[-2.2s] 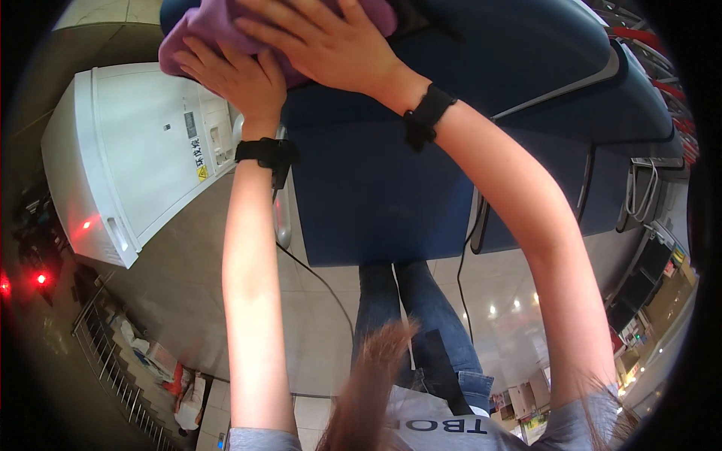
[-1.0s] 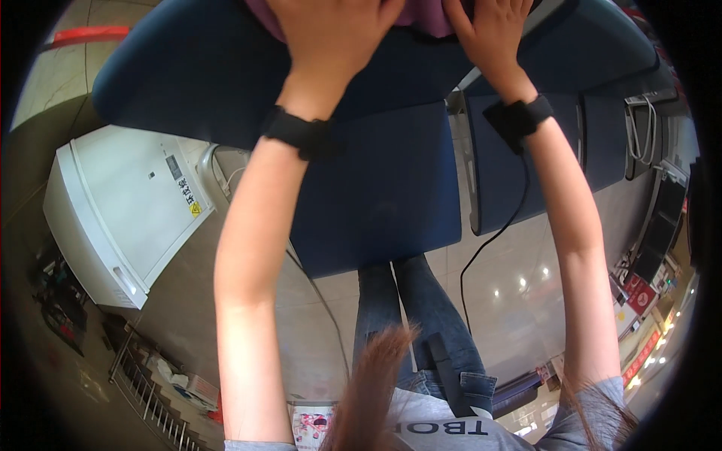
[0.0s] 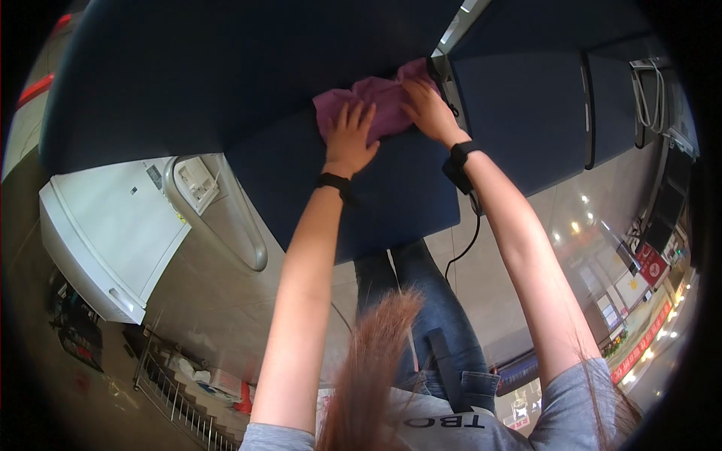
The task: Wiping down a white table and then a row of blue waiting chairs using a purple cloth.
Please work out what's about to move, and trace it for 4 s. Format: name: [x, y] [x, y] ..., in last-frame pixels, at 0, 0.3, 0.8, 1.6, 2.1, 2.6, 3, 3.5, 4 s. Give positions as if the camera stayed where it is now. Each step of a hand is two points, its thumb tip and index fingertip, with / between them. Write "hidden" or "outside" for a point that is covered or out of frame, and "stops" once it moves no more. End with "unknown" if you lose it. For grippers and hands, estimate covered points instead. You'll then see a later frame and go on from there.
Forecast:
purple cloth: [376, 104] [375, 171] [339, 243] [350, 249] [368, 238] [483, 194] [504, 142] [504, 147] [475, 115]
left hand: [375, 143]/[373, 104] [371, 218]/[372, 183] [333, 269]/[338, 250] [329, 249]/[323, 245] [342, 251]/[338, 249] [462, 200]/[457, 193] [469, 206]/[469, 182] [488, 184]/[495, 159] [467, 147]/[455, 120]
right hand: [406, 108]/[403, 83] [412, 192]/[401, 162] [371, 244]/[363, 236] [373, 265]/[365, 258] [400, 248]/[393, 245] [520, 204]/[517, 196] [516, 201]/[514, 181] [507, 167]/[505, 139] [485, 127]/[474, 108]

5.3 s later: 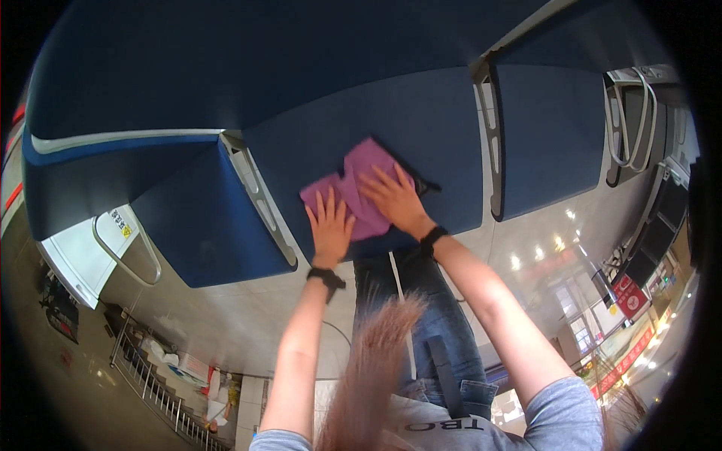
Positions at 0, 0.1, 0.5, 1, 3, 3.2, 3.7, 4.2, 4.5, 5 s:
purple cloth: [357, 194] [346, 158] [341, 138] [342, 226] [405, 231] [400, 212] [408, 111] [402, 224] [330, 98] [99, 58]
left hand: [352, 216]/[342, 199] [337, 181]/[327, 162] [340, 159]/[324, 138] [348, 245]/[332, 230] [387, 253]/[398, 233] [385, 233]/[391, 212] [393, 138]/[389, 108] [380, 236]/[383, 225] [284, 177]/[279, 155] unknown
right hand: [377, 200]/[362, 185] [366, 167]/[352, 150] [359, 149]/[344, 130] [364, 230]/[349, 223] [422, 243]/[414, 221] [420, 223]/[412, 194] [439, 115]/[439, 89] [429, 220]/[429, 209] [407, 127]/[418, 110] unknown

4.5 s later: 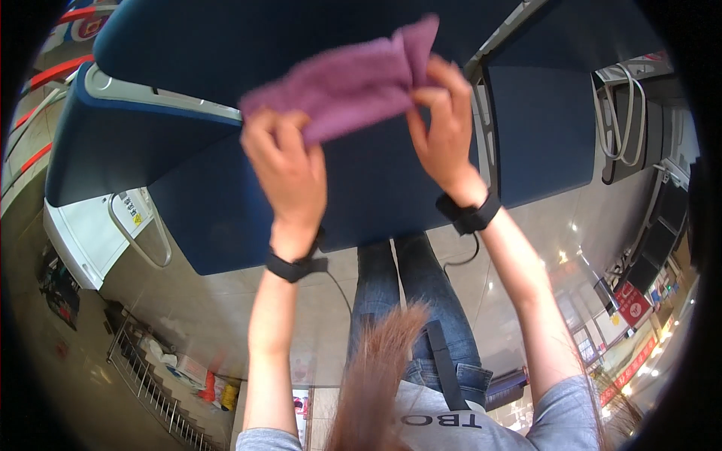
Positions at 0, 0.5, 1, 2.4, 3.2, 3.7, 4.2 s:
purple cloth: [346, 86] [160, 32] outside [309, 80] [181, 67] [223, 48] outside
left hand: [308, 144]/[307, 123] [227, 15]/outside outside [321, 118]/[284, 95] [241, 69]/[187, 66] [274, 58]/[237, 38] [448, 8]/outside
right hand: [406, 107]/[413, 91] outside outside [321, 92]/[300, 69] [223, 59]/[169, 49] [300, 27]/outside outside

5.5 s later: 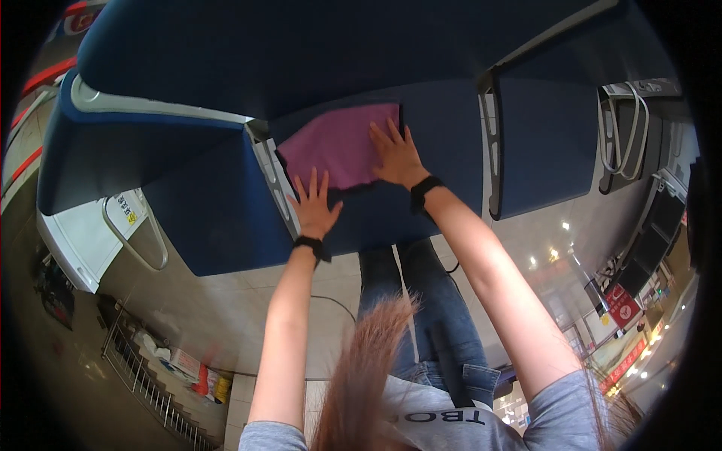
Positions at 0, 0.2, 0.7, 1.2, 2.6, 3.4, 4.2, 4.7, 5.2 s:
purple cloth: [341, 147] [345, 196] [358, 210] [336, 143] [496, 161] [495, 152] [539, 142] [522, 187] [513, 118]
left hand: [339, 205]/[325, 172] [349, 251]/[337, 219] [352, 245]/[340, 220] [330, 178]/[314, 148] [460, 207]/[469, 182] [444, 233]/[441, 208] [525, 175]/[526, 150] [522, 205]/[515, 183] [517, 136]/[502, 112]
right hand: [375, 167]/[371, 134] [390, 213]/[377, 182] [401, 234]/[384, 209] [366, 190]/[354, 164] [538, 161]/[538, 152] [484, 174]/[490, 149] [542, 160]/[542, 136] [529, 207]/[530, 183] [523, 138]/[522, 114]

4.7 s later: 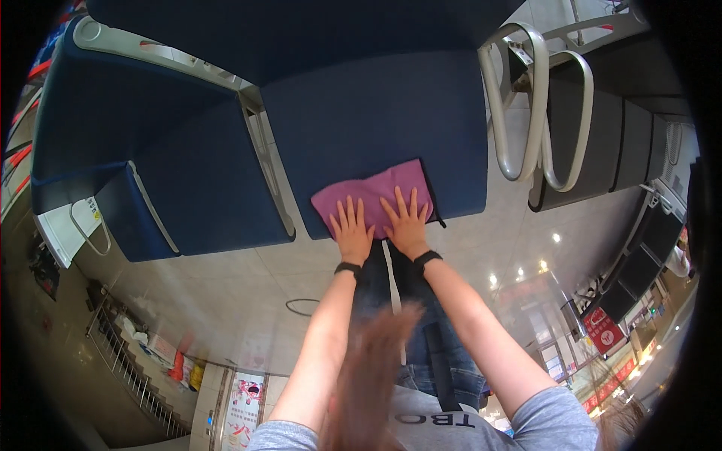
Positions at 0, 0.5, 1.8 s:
purple cloth: [373, 203] [336, 122] [382, 148]
left hand: [375, 225]/[360, 198] [346, 143]/[319, 118] [381, 184]/[367, 149]
right hand: [386, 227]/[383, 197] [355, 144]/[345, 115] [395, 169]/[396, 133]

